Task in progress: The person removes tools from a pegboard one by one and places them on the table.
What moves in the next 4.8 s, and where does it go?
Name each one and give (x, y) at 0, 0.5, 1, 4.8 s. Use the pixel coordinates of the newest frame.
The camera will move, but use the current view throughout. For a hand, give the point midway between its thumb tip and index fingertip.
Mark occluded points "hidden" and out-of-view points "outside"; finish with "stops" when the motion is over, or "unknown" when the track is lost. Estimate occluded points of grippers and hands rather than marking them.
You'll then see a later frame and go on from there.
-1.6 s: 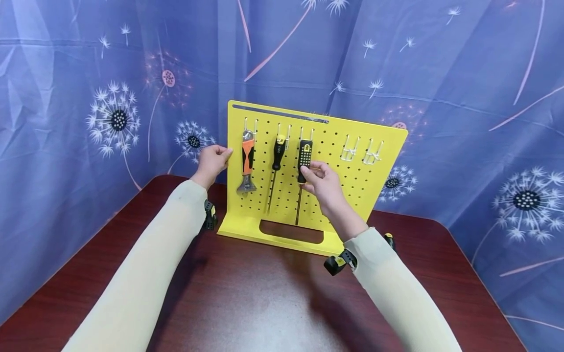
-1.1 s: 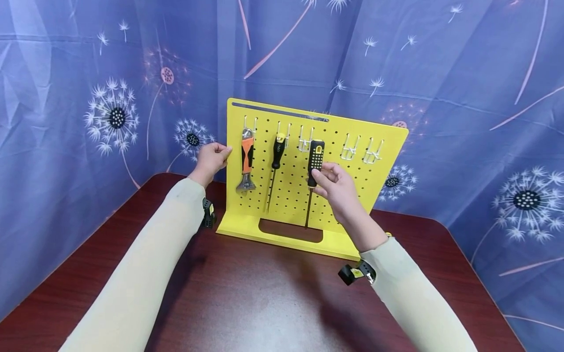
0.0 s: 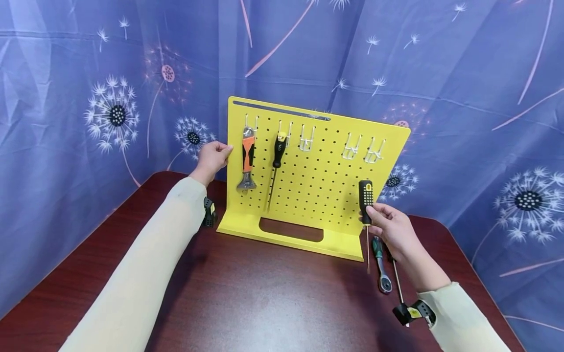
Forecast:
screwdriver with yellow-dotted black handle: (366, 217) (382, 232) (402, 246) hidden
right hand: (368, 207) (379, 221) (400, 234) unknown

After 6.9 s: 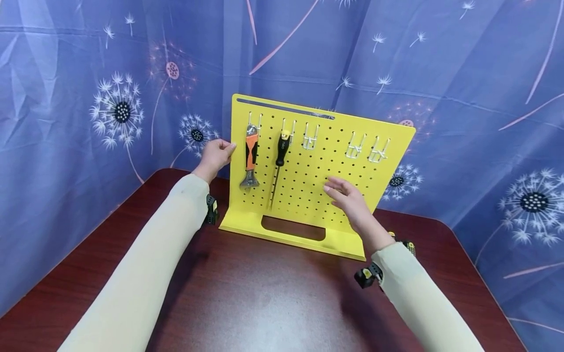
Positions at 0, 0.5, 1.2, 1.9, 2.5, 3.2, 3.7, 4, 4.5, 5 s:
long black screwdriver with yellow cap: (279, 165) (279, 165) (279, 165) (279, 168) (276, 171) (275, 174) (275, 174) (276, 176) (288, 193) (317, 226)
right hand: (329, 182) (305, 163) (289, 157) (284, 156) (280, 158) (278, 161) (278, 162) (280, 163) (292, 180) (319, 212)

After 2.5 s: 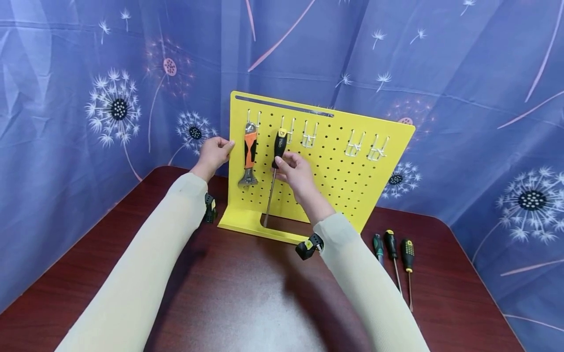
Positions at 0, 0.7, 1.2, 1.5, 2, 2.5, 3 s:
long black screwdriver with yellow cap: (275, 169) (274, 172) (274, 173) (275, 174) (286, 192) (316, 224) (352, 239)
right hand: (279, 157) (277, 160) (277, 160) (279, 161) (291, 178) (318, 211) (352, 222)

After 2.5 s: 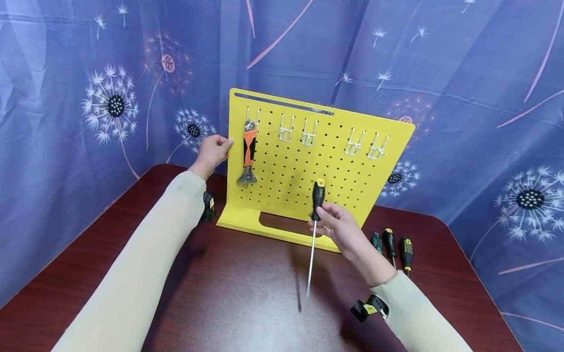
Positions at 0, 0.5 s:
long black screwdriver with yellow cap: (316, 223) (351, 238)
right hand: (317, 209) (352, 221)

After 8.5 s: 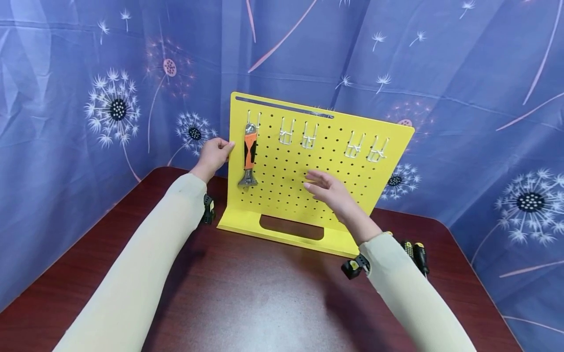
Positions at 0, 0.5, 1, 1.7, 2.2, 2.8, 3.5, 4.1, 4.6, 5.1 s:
orange and black adjustable wrench: (249, 155) (249, 155) (249, 155) (249, 155) (248, 158) (247, 160) (245, 169) (245, 172) (244, 175) (244, 184)
right hand: (309, 177) (284, 164) (268, 152) (259, 148) (249, 151) (249, 153) (246, 159) (246, 160) (245, 162) (244, 171)

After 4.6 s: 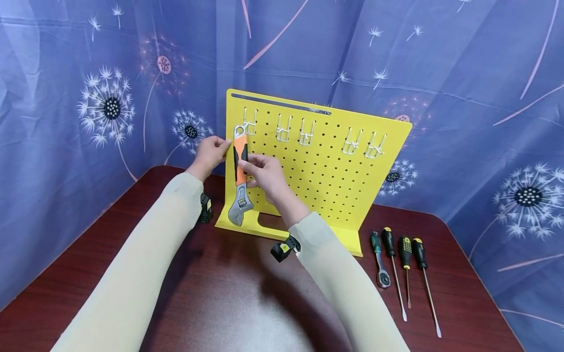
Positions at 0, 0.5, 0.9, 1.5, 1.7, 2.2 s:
orange and black adjustable wrench: (241, 173) (241, 182) (252, 198) (296, 216) (316, 222) (363, 238)
right hand: (242, 160) (241, 169) (253, 185) (299, 204) (318, 210) (364, 222)

